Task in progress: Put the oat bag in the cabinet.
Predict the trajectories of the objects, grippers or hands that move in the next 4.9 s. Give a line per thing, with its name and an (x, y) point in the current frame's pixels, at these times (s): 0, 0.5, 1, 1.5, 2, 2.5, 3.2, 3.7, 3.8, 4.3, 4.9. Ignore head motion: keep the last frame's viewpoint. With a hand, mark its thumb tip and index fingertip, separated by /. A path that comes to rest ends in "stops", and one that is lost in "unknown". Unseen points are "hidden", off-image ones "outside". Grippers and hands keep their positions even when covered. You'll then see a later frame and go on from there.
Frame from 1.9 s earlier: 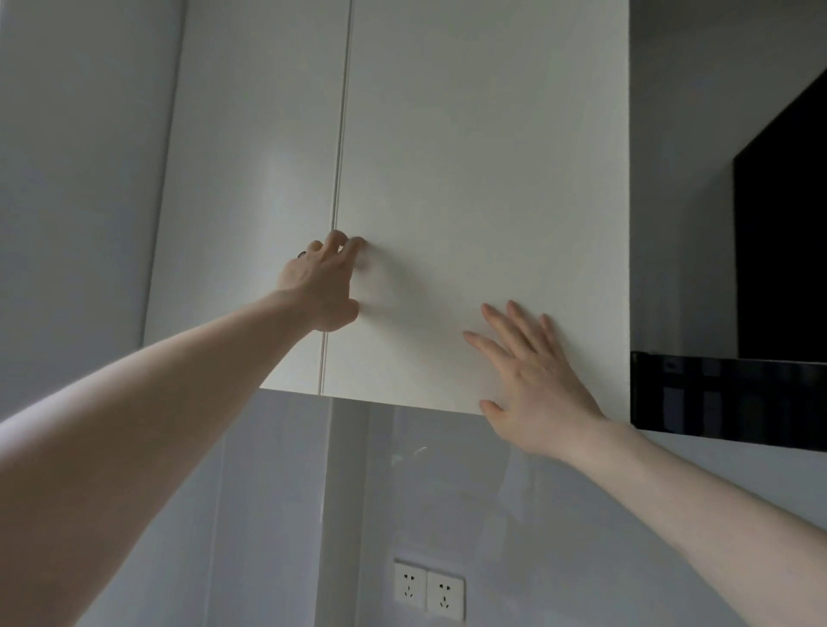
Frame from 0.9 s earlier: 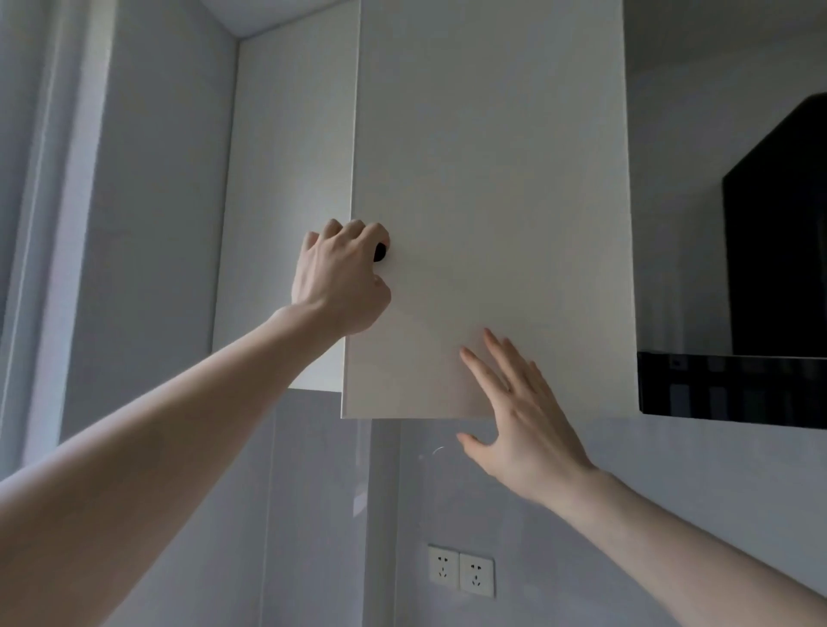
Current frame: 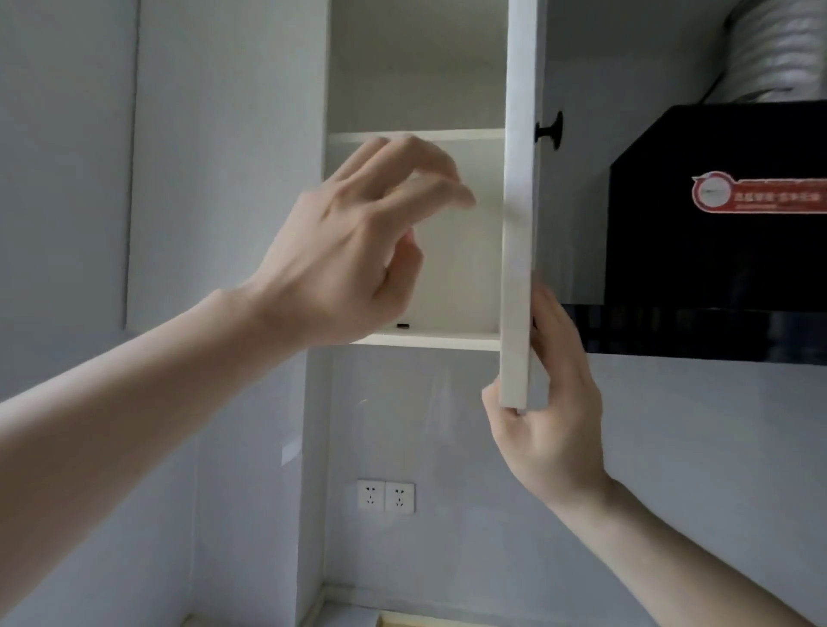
white cabinet door with black knob: (522, 181) (620, 229) (572, 244) stops
glass oat jar with patterned lid: hidden outside outside outside outside outside (343, 472) (382, 310) (388, 299) (406, 295) (422, 301)
left hand: (387, 230)/(453, 202) (369, 415)/(414, 390) outside/(360, 611) outside outside outside (344, 458)/(336, 423) (372, 274)/(373, 273) (379, 265)/(379, 266) (396, 265)/(395, 269) (414, 275)/(413, 284)
right hand: (501, 365)/(530, 293) (581, 427)/(627, 377) outside/(431, 608) outside outside outside (371, 465)/(368, 433) (406, 274)/(394, 270) (412, 263)/(402, 259) (422, 263)/(419, 260) (438, 274)/(436, 275)

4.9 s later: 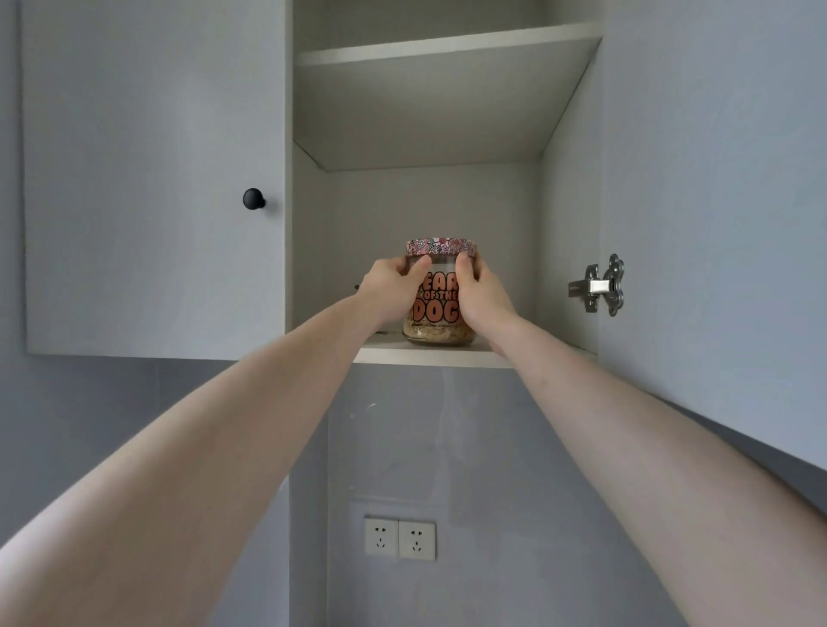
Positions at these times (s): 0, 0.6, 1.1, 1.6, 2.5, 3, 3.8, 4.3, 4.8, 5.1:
glass oat jar with patterned lid: (439, 292) (456, 292) stops
clear zip bag of oats: outside outside outside outside outside outside (368, 518) (398, 346) (410, 270) (400, 249)
left hand: (427, 254)/(425, 268) (408, 306)/(421, 291) (369, 584)/(391, 562) outside outside outside (367, 389)/(350, 398) (368, 245)/(348, 260) (359, 179)/(357, 191) (348, 167)/(358, 178)
right hand: (462, 251)/(457, 254) (474, 296)/(481, 264) (456, 564)/(438, 551) outside outside outside (415, 382)/(414, 395) (442, 235)/(442, 254) (461, 187)/(452, 202) (448, 175)/(442, 189)

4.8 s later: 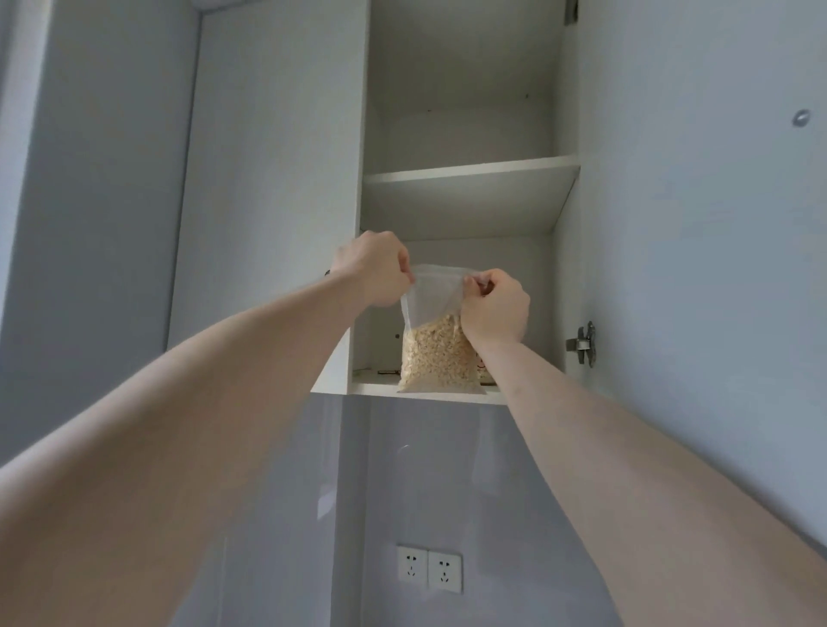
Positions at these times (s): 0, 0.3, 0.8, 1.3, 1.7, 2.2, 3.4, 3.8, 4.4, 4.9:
left hand: (407, 271)/(406, 278) (399, 259)/(406, 266) (402, 278)/(407, 284) (411, 310)/(405, 290) (400, 342)/(409, 321) (380, 524)/(393, 502) outside outside outside outside
right hand: (475, 276)/(469, 285) (467, 264)/(463, 273) (462, 281)/(458, 285) (473, 303)/(479, 295) (468, 329)/(475, 307) (435, 515)/(431, 483) outside outside outside outside

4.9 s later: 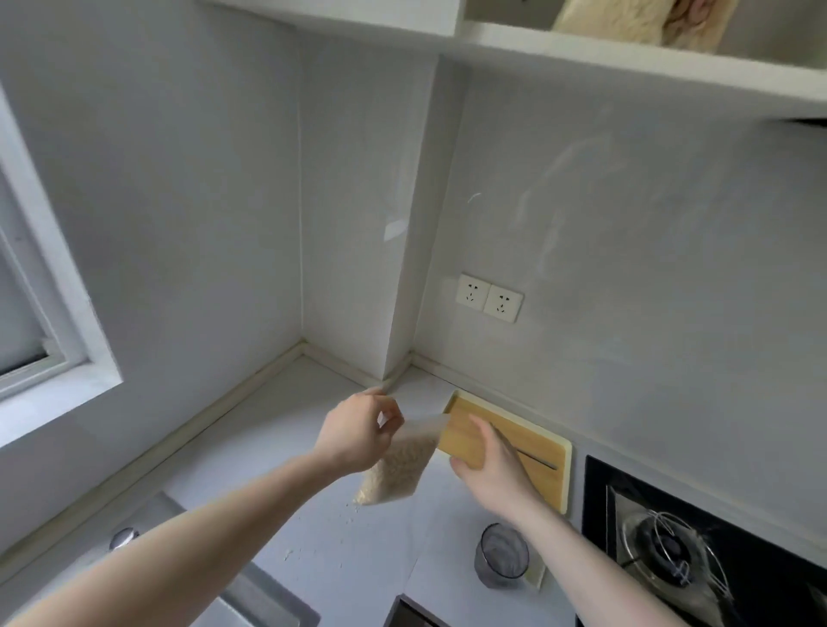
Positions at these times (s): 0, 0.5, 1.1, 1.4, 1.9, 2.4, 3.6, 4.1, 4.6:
clear zip bag of oats: (401, 460) (404, 429) (521, 246) (568, 124) (580, 28) outside outside outside outside
left hand: (399, 413)/(399, 422) (409, 339)/(405, 350) (442, 138)/(427, 160) outside outside outside (581, 26)/(535, 57) (581, 29)/(542, 46) (582, 29)/(535, 51)
right hand: (455, 453)/(469, 411) (479, 378)/(473, 376) (574, 124)/(567, 142) outside outside outside outside outside outside

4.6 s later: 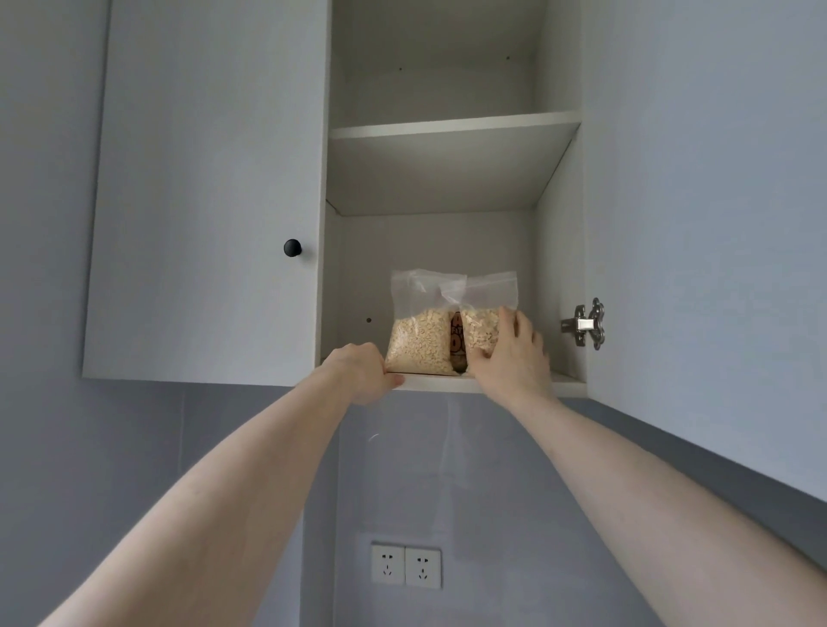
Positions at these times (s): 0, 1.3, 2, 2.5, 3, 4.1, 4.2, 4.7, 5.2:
white cabinet door with black knob: (704, 207) (704, 207) (704, 207) (688, 159) (546, 141) (465, 175) (462, 181) (468, 196) (473, 231)
left hand: (400, 374)/(376, 385) (378, 457)/(399, 381) outside outside (575, 411)/(538, 380) (337, 436)/(326, 333) (342, 438)/(336, 341) (379, 453)/(370, 358) (382, 475)/(386, 385)
right hand: (478, 347)/(503, 307) (464, 441)/(479, 386) outside/(672, 607) outside (702, 486)/(709, 333) (523, 441)/(539, 341) (522, 442)/(535, 345) (527, 449)/(531, 352) (518, 453)/(523, 356)

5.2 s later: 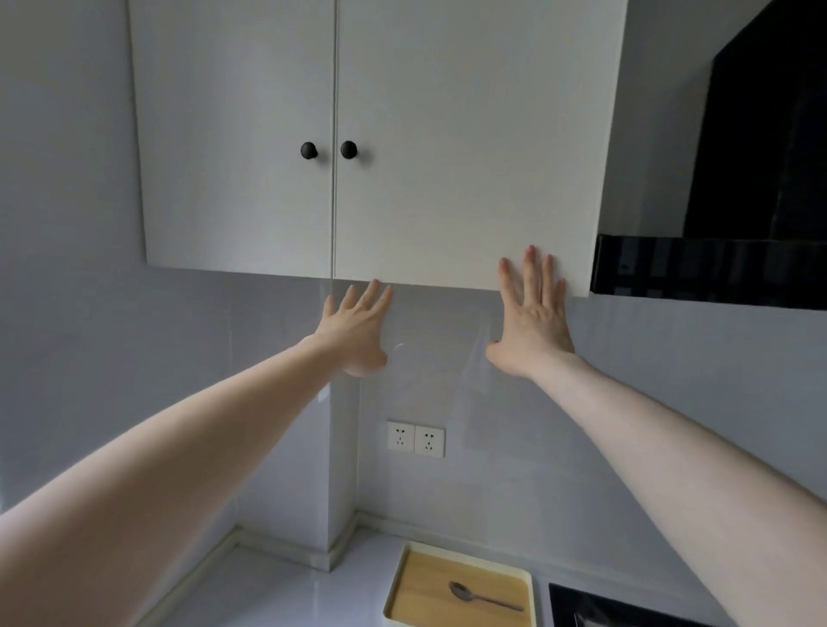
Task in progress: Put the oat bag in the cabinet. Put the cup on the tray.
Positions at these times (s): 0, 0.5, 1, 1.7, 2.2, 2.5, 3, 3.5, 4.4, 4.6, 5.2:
left hand: (383, 351)/(390, 282) outside/(352, 583) outside outside unknown
right hand: (499, 342)/(511, 259) outside/(464, 567) outside outside outside unknown

